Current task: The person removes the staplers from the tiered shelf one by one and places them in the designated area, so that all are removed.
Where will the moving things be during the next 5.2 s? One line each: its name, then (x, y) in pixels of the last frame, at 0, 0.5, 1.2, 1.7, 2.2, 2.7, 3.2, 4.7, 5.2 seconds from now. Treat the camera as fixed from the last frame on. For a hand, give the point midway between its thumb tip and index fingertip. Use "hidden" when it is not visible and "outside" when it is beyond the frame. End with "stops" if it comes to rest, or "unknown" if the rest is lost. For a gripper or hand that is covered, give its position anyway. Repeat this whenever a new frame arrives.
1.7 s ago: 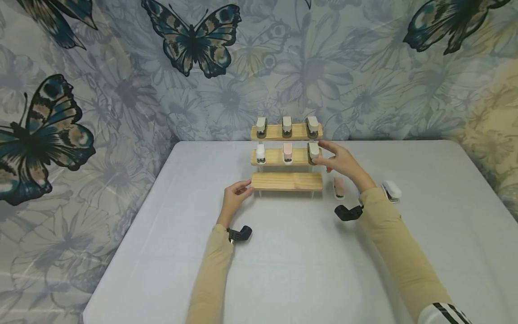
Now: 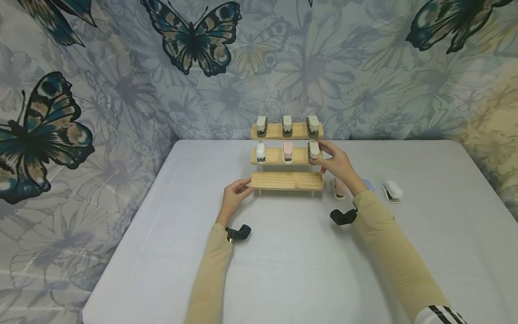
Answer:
cream and olive mini stapler: (313, 151) (313, 152) (315, 156) (317, 158) (319, 163) (323, 177) (334, 190) (338, 217) (336, 221)
right hand: (320, 148) (321, 150) (323, 154) (326, 155) (327, 162) (331, 176) (343, 190) (347, 218) (346, 222)

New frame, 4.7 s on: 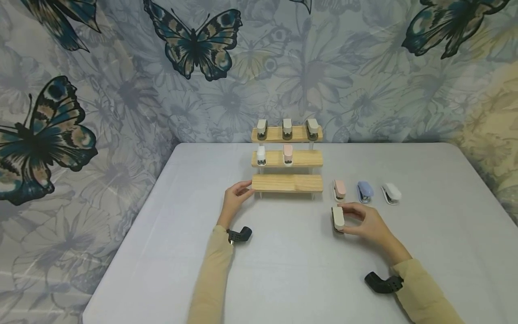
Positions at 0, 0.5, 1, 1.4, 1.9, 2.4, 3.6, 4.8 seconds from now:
cream and olive mini stapler: (338, 218) (336, 222) (339, 223) (341, 222) (344, 223) stops
right hand: (346, 219) (345, 223) (347, 224) (350, 224) (353, 226) stops

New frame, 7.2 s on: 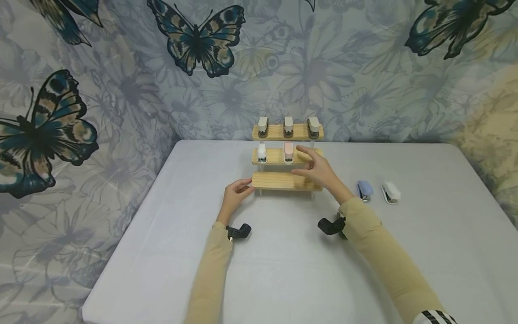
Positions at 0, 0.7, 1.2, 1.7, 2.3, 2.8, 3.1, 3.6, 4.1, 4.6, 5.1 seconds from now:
pink mini stapler: (289, 152) (289, 152) (289, 151) (288, 152) (288, 152) (288, 156) (288, 157) (288, 161) (290, 168) (295, 175) (303, 183)
right hand: (302, 158) (299, 152) (296, 150) (296, 150) (297, 151) (295, 154) (295, 155) (294, 159) (296, 167) (301, 173) (308, 180)

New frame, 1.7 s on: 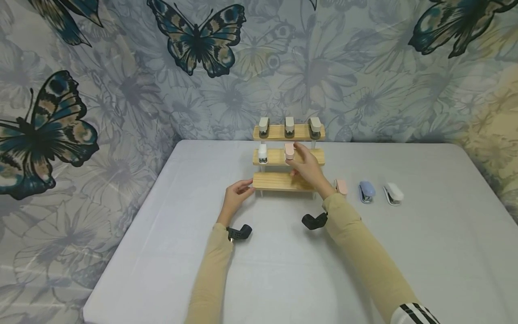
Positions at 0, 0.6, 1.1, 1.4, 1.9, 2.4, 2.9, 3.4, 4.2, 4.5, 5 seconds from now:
pink mini stapler: (289, 152) (289, 152) (289, 156) (289, 157) (289, 162) (291, 168) (296, 176) (304, 184) (317, 189) (321, 193) (334, 199)
right hand: (298, 151) (298, 151) (297, 154) (297, 155) (296, 160) (298, 167) (303, 174) (310, 181) (323, 189) (328, 192) (342, 197)

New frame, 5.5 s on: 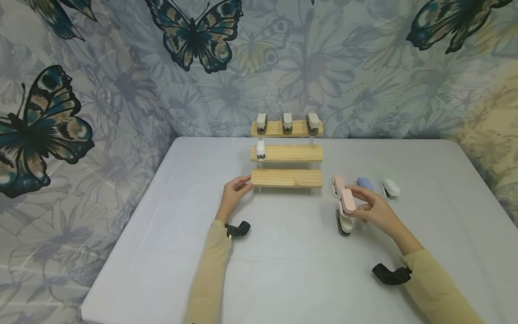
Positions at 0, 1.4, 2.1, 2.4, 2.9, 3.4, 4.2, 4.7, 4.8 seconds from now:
pink mini stapler: (347, 202) (373, 222) stops
right hand: (354, 199) (381, 220) stops

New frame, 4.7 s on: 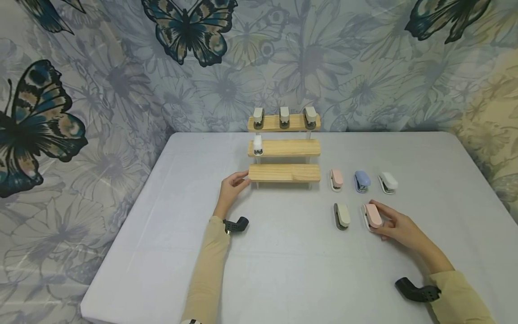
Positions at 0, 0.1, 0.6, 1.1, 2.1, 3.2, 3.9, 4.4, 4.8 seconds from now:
right hand: (380, 216) (380, 216) (380, 215) (379, 214) (379, 215) (338, 155) (323, 130) (304, 131) (294, 140)

